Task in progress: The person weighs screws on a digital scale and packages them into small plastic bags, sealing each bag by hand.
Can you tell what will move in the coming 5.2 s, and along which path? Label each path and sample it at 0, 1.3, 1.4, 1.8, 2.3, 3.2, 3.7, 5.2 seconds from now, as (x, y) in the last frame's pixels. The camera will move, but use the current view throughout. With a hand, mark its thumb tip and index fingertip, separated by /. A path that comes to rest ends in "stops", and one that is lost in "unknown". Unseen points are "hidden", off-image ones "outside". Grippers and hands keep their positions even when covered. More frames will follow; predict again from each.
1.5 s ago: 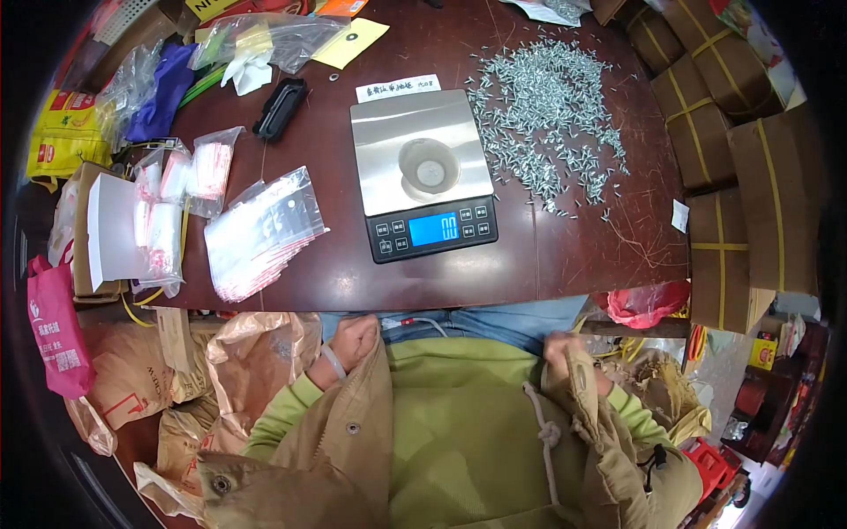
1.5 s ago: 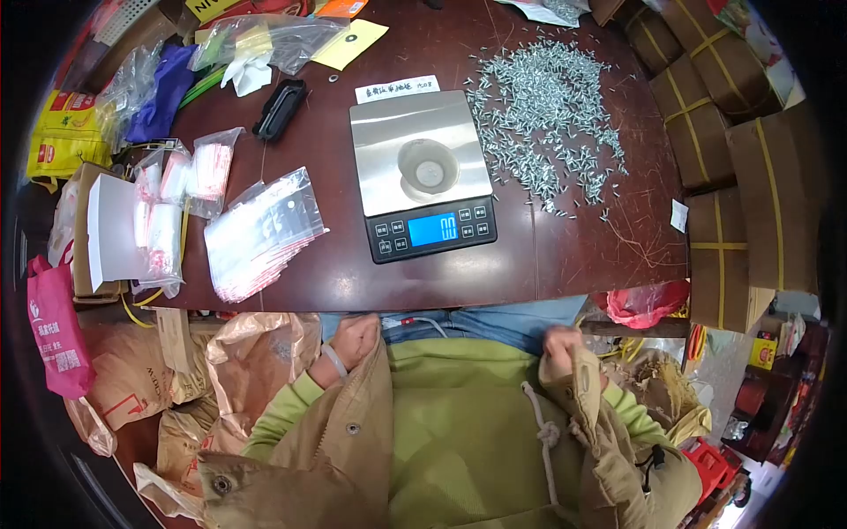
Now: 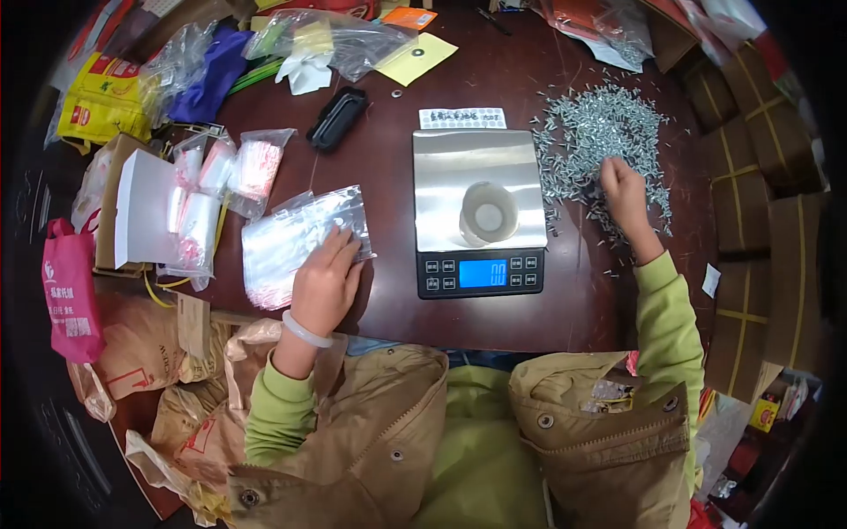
small clear zip bag: (324, 225) (362, 219) (357, 227) (385, 248) (421, 315) (461, 343) (449, 307) (483, 301)
left hand: (351, 262)/(354, 241) (371, 257)/(375, 245) (369, 257)/(373, 245) (371, 263)/(374, 255) (431, 310)/(410, 311) (445, 344)/(422, 352) (444, 321)/(439, 319) (455, 322)/(460, 314)
right hand: (602, 160)/(605, 173) (598, 207)/(582, 220) (594, 228)/(577, 242) (560, 210)/(542, 233) (487, 207)/(493, 198) (522, 295)/(512, 314) (504, 210)/(501, 185) (530, 265)/(520, 251)

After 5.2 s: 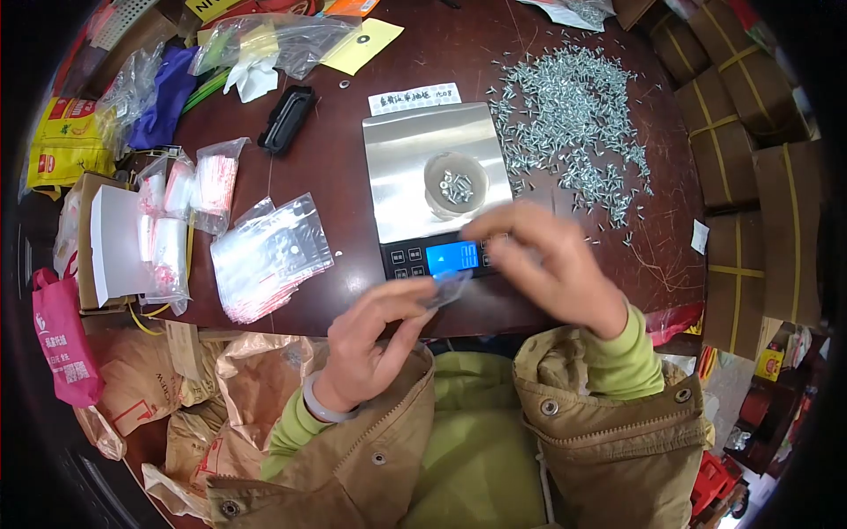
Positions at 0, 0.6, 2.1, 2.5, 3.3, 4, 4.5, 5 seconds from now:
small translucent plastic cup: (455, 185) (455, 185) (455, 185) (455, 185) (455, 185) (455, 185) (455, 185) (471, 247)
small clear zip bag: (445, 291) (470, 343) hidden hidden hidden hidden hidden hidden
small clear zip bag: hidden hidden hidden hidden (318, 242) (456, 349) (449, 306) (428, 278)
portion of silver screws: (455, 188) (455, 188) (455, 188) (455, 188) (455, 188) (455, 188) (455, 188) (474, 245)
left hand: (421, 315)/(423, 307) (452, 359)/(456, 341) (338, 326)/(330, 313) (347, 302)/(344, 296) (313, 277)/(315, 266) (461, 343)/(456, 331) (432, 337)/(414, 338) (427, 302)/(429, 294)
right hand: (490, 246)/(479, 232) (482, 350)/(488, 346) (531, 214)/(532, 202) (497, 185)/(495, 174) (547, 211)/(539, 210) (468, 327)/(468, 320) (478, 226)/(489, 171) (474, 278)/(447, 225)

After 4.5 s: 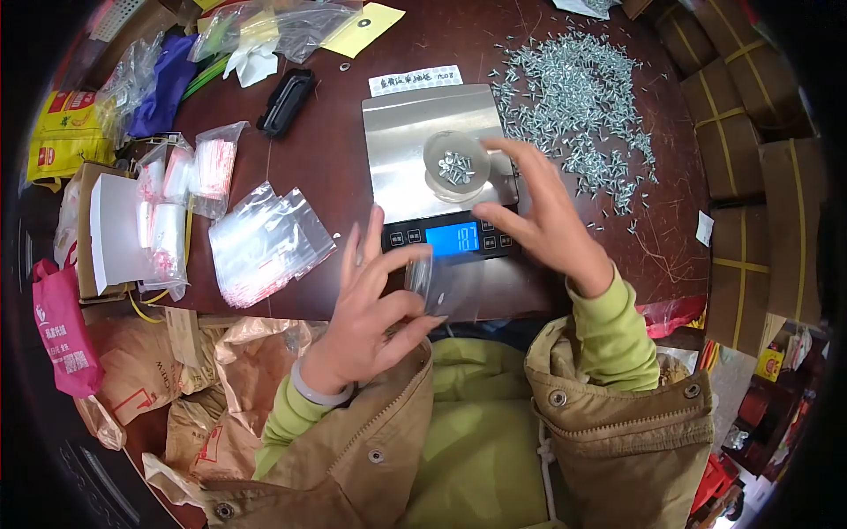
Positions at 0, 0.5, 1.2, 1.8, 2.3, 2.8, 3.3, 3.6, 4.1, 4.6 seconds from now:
small translucent plastic cup: (457, 165) (471, 226) (456, 175) stops
small clear zip bag: (447, 288) (426, 260) (424, 259) (382, 341) (302, 361) hidden hidden hidden hidden hidden
portion of silver screws: (455, 168) (474, 224) hidden hidden hidden hidden hidden hidden hidden hidden
left hand: (430, 320)/(411, 321) (426, 284)/(428, 276) (395, 283)/(395, 272) (370, 346)/(370, 339) (278, 374)/(268, 373) (140, 299)/(134, 293) (141, 253)/(136, 249) (148, 247)/(139, 244) stops
right hand: (479, 205)/(490, 150) (474, 259)/(445, 202) (456, 260)/(453, 222) (382, 352)/(404, 340) (333, 383)/(327, 370) (425, 316)/(413, 309) (509, 295)/(501, 285) (528, 288)/(518, 277) (528, 283)/(518, 272) (529, 277)/(521, 267)

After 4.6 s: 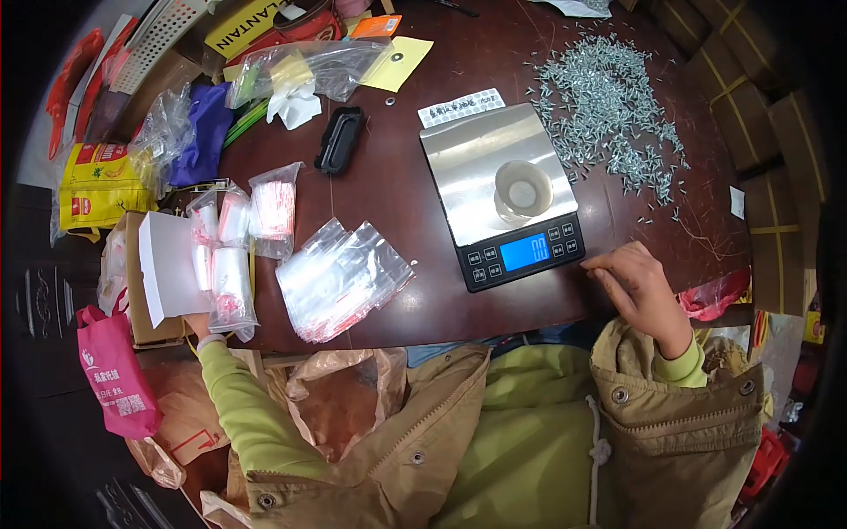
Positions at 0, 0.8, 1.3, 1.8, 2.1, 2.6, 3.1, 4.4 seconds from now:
digital scale: (503, 197) (503, 197) (503, 197) (503, 197) (503, 197) (505, 195) (524, 242) (537, 225)
white sticker sheet with handwriting: (461, 107) (461, 107) (461, 107) (461, 107) (461, 107) (461, 107) (480, 151) (496, 136)
small clear zip bag: hidden hidden hidden hidden hidden hidden (384, 259) (419, 241)
portion of silver screws: hidden hidden hidden hidden (518, 194) (552, 224) stops
left hand: (207, 293)/(195, 290) (191, 338)/(180, 336) (340, 271)/(327, 251) (538, 217)/(507, 146) (542, 215)/(498, 141) (461, 210)/(432, 189) (472, 286)/(446, 244) (509, 339)/(463, 265)
right hand: (601, 274)/(593, 266) (591, 116)/(596, 83) (627, 78)/(624, 90) (535, 126)/(535, 140) (505, 163)/(518, 162) (584, 211)/(567, 182) (616, 232)/(595, 218) (597, 199)/(585, 218)

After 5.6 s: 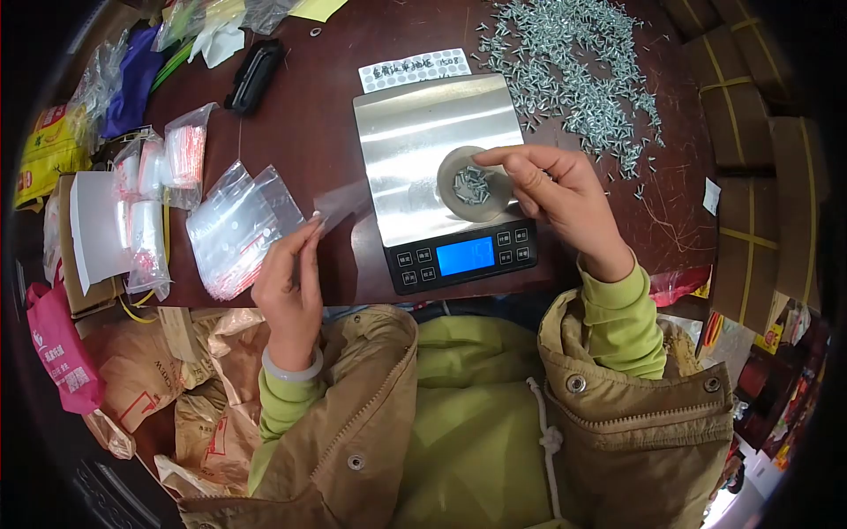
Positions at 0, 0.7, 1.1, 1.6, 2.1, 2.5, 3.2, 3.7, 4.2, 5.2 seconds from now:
small clear zip bag: (340, 208) (441, 293) (457, 276) (320, 209) (308, 239) (361, 238) (401, 233) (409, 235) (414, 300) (282, 351)
portion of silver screws: (471, 185) (471, 185) (471, 185) (471, 185) (471, 185) (471, 185) (473, 183) (446, 236) (412, 304) hidden
left hand: (310, 240)/(310, 228) (435, 313)/(423, 294) (451, 279)/(441, 267) (297, 258)/(287, 266) (304, 264)/(296, 260) (363, 273)/(357, 265) (390, 261)/(386, 252) (404, 266)/(410, 249) (419, 302)/(416, 279) (255, 359)/(258, 346)
right hand: (506, 162)/(478, 163) (490, 168)/(476, 169) (464, 244)/(465, 231) (588, 123)/(563, 127) (562, 90)/(550, 68) (492, 253)/(493, 128) (483, 230)/(478, 154) (498, 221)/(465, 157) (468, 282)/(469, 281) (584, 129)/(589, 80)

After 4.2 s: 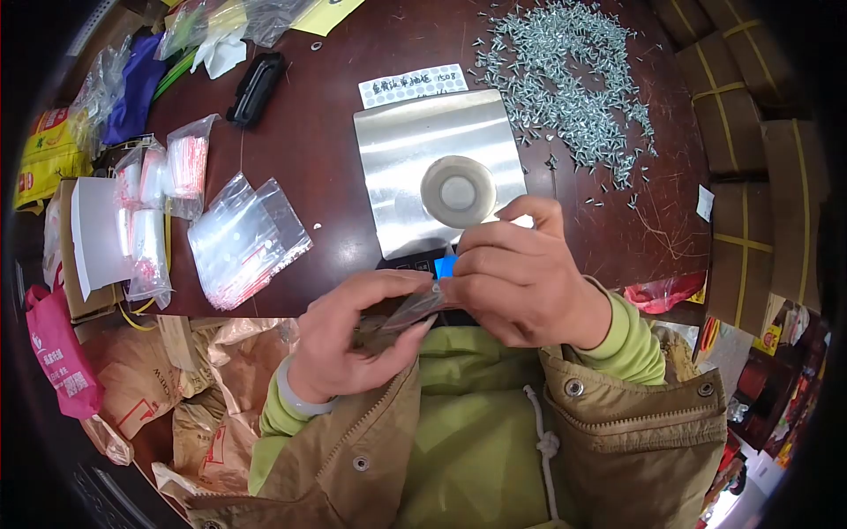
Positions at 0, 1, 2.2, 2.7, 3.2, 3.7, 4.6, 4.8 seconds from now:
small clear zip bag: (414, 309) (284, 360) hidden hidden hidden hidden hidden hidden
small clear zip bag: hidden (278, 221) (294, 215) (326, 219) (315, 276) (460, 304) (338, 271) (319, 271)
left hand: (418, 312)/(415, 290) (257, 368)/(260, 355) (289, 260)/(296, 238) (296, 254)/(300, 236) (284, 278)/(287, 279) (441, 310)/(442, 302) (305, 259)/(299, 297) (290, 273)/(279, 305)
right hand: (466, 292)/(466, 291) (578, 142)/(582, 93) (557, 158)/(553, 139) (530, 173)/(532, 161) (551, 175)/(540, 159) (475, 264)/(465, 249) (576, 182)/(578, 168) (580, 182)/(584, 163)

